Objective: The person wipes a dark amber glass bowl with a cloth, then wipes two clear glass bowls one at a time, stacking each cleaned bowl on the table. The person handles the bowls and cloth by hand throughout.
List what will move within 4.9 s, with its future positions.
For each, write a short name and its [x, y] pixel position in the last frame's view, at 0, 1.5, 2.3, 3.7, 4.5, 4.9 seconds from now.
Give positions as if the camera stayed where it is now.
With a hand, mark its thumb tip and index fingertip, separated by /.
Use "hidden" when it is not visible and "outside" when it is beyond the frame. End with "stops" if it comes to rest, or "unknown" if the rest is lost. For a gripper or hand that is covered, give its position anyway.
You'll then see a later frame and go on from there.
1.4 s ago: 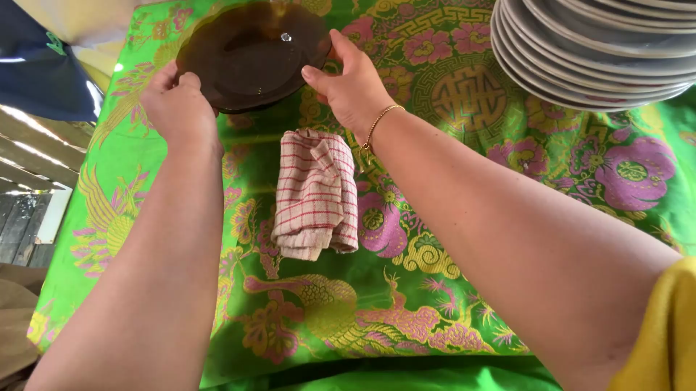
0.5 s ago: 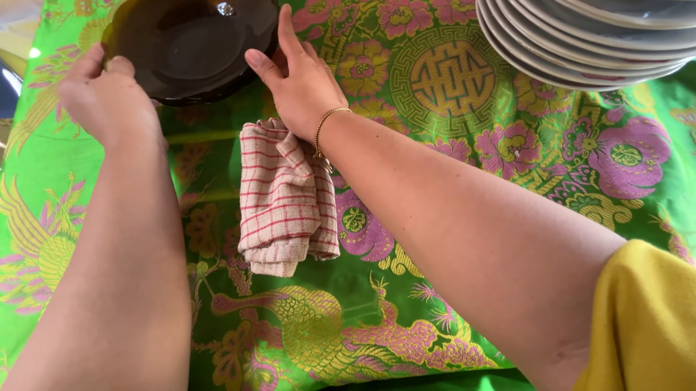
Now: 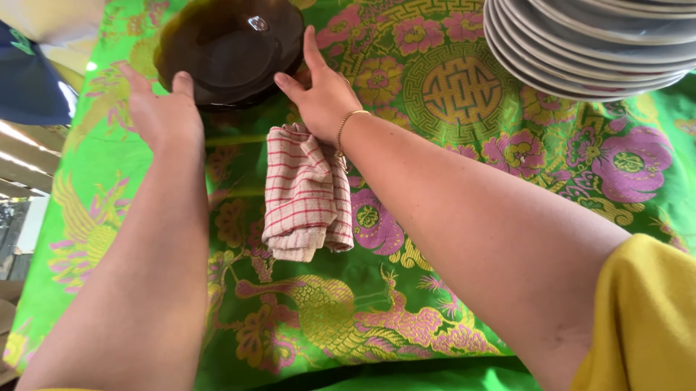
dark amber glass bowl: [229, 48] [207, 55] stops
dark amber glass bowl: hidden outside outside [408, 109] [372, 172] [387, 208]
red and white checked cloth: [308, 192] [308, 192] [308, 192] [316, 189] [310, 121] [310, 134]
left hand: [179, 76]/[132, 69] [392, 90]/[381, 61] outside [341, 191]/[286, 141] [346, 112]/[292, 85] [348, 123]/[322, 92]
right hand: [282, 79]/[310, 25] outside outside [446, 124]/[497, 88] [396, 153]/[393, 89] [421, 168]/[392, 116]

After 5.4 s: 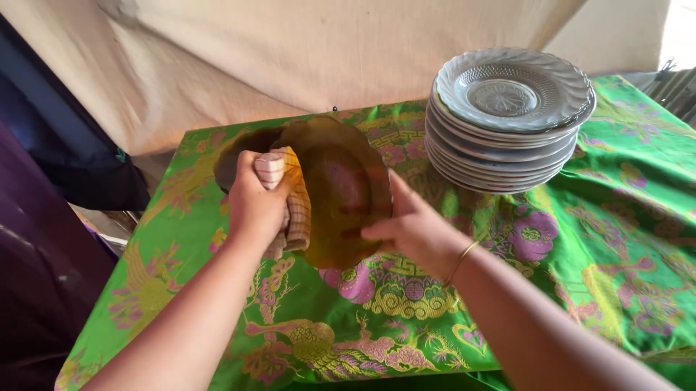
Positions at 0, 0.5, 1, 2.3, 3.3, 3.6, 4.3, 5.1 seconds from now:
dark amber glass bowl: [329, 193] [344, 251] [337, 242] [332, 208] [329, 234] [342, 237] [348, 217] [351, 227]
red and white checked cloth: [285, 195] [320, 211] [345, 196] [304, 193] [343, 193] [314, 196] [320, 178] [340, 174]
left hand: [293, 177]/[273, 164] [339, 203]/[328, 186] [355, 191]/[346, 176] [322, 177]/[305, 164] [361, 180]/[345, 169] [330, 184]/[331, 168] [336, 173]/[326, 157] [353, 162]/[347, 146]
right hand: [358, 231]/[367, 171] [384, 245]/[363, 222] [360, 221]/[366, 189] [365, 223]/[355, 186] [357, 234]/[351, 189] [369, 220]/[354, 198] [371, 196]/[359, 185] [379, 202]/[367, 193]

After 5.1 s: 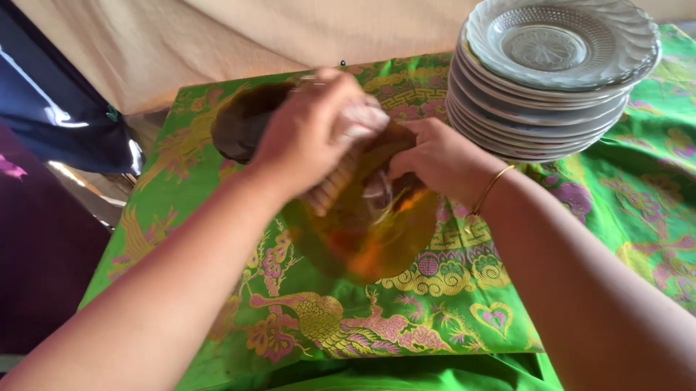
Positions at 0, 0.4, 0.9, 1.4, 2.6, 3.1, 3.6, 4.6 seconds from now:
dark amber glass bowl: [361, 201] [356, 172] [359, 190] [358, 193] [394, 200] [379, 165] [400, 183] [365, 151]
red and white checked cloth: [350, 141] [316, 136] [334, 142] [365, 144] [405, 151] [344, 139] [365, 148] [321, 142]
left hand: [364, 126]/[358, 107] [331, 111]/[310, 98] [358, 132]/[344, 109] [380, 124]/[367, 118] [417, 144]/[412, 120] [359, 117]/[342, 106] [383, 141]/[375, 113] [336, 116]/[318, 104]
right hand: [393, 173]/[379, 162] [396, 165]/[372, 130] [401, 173]/[387, 163] [377, 175]/[373, 141] [430, 178]/[411, 158] [419, 169]/[398, 124] [428, 165]/[409, 148] [408, 162]/[384, 110]

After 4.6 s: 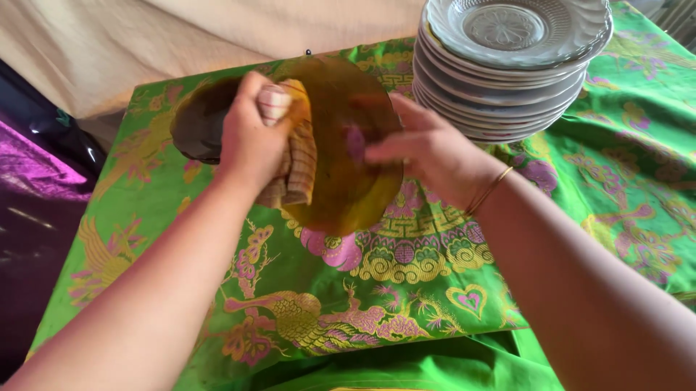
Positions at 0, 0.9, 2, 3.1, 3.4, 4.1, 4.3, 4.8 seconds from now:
dark amber glass bowl: [335, 147] [325, 141] [334, 198] [337, 168] [311, 122] [301, 139] [334, 149] [313, 129]
red and white checked cloth: [289, 139] [280, 130] [345, 138] [298, 134] [262, 124] [348, 169] [354, 216] [256, 169]
left hand: [303, 111]/[282, 99] [293, 98]/[267, 88] [361, 110]/[356, 92] [318, 109]/[294, 90] [261, 89]/[233, 79] [355, 160]/[333, 118] [375, 253]/[360, 175] [265, 148]/[258, 140]
right hand: [378, 156]/[351, 103] [371, 172]/[348, 133] [368, 149]/[352, 147] [374, 150]/[367, 151] [358, 185]/[328, 110] [369, 168]/[341, 136] [392, 157]/[368, 132] [398, 112]/[384, 117]

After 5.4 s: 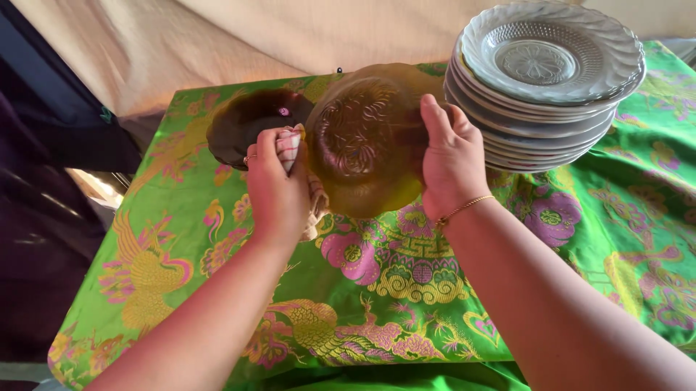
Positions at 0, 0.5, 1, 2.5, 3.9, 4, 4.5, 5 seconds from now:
dark amber glass bowl: [372, 141] [356, 152] [374, 182] [383, 154] [387, 174] [383, 169] [363, 178] [361, 157]
red and white checked cloth: [299, 174] [287, 105] [316, 135] [294, 146] [291, 153] [298, 152] [322, 145] [284, 139]
left hand: [306, 141]/[292, 134] [306, 100]/[287, 71] [334, 126]/[333, 82] [313, 130]/[303, 110] [317, 146]/[307, 116] [320, 142]/[306, 109] [341, 145]/[337, 98] [319, 120]/[304, 93]
right hand: [430, 94]/[426, 111] [356, 100]/[358, 109] [364, 121]/[363, 129] [395, 96]/[405, 131] [373, 111]/[383, 140] [367, 113]/[377, 140] [365, 134]/[350, 133] [356, 111]/[358, 114]

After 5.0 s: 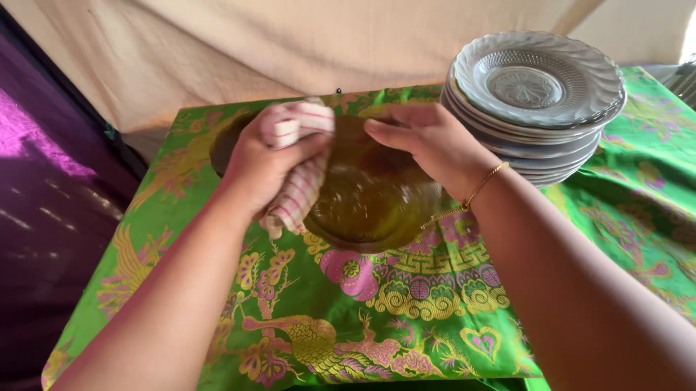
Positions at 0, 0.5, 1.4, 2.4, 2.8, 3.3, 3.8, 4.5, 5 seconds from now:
dark amber glass bowl: [370, 179] [372, 191] [372, 213] [377, 196] [373, 194] [379, 195] [371, 161] [377, 188] [378, 202]
red and white checked cloth: [297, 161] [316, 157] [322, 158] [324, 148] [307, 154] [319, 150] [279, 153] [304, 148] [318, 154]
left hand: [331, 144]/[317, 119] [343, 150]/[339, 133] [363, 154]/[352, 126] [366, 141]/[346, 119] [346, 136]/[332, 119] [362, 152]/[351, 127] [312, 119]/[302, 117] [334, 129]/[334, 112] [346, 145]/[352, 123]
right hand: [367, 137]/[367, 139] [365, 137]/[374, 143] [353, 144]/[352, 152] [365, 128]/[369, 136] [367, 129]/[368, 135] [377, 131]/[376, 142] [396, 113]/[393, 119] [398, 121]/[380, 136] [384, 131]/[369, 137]

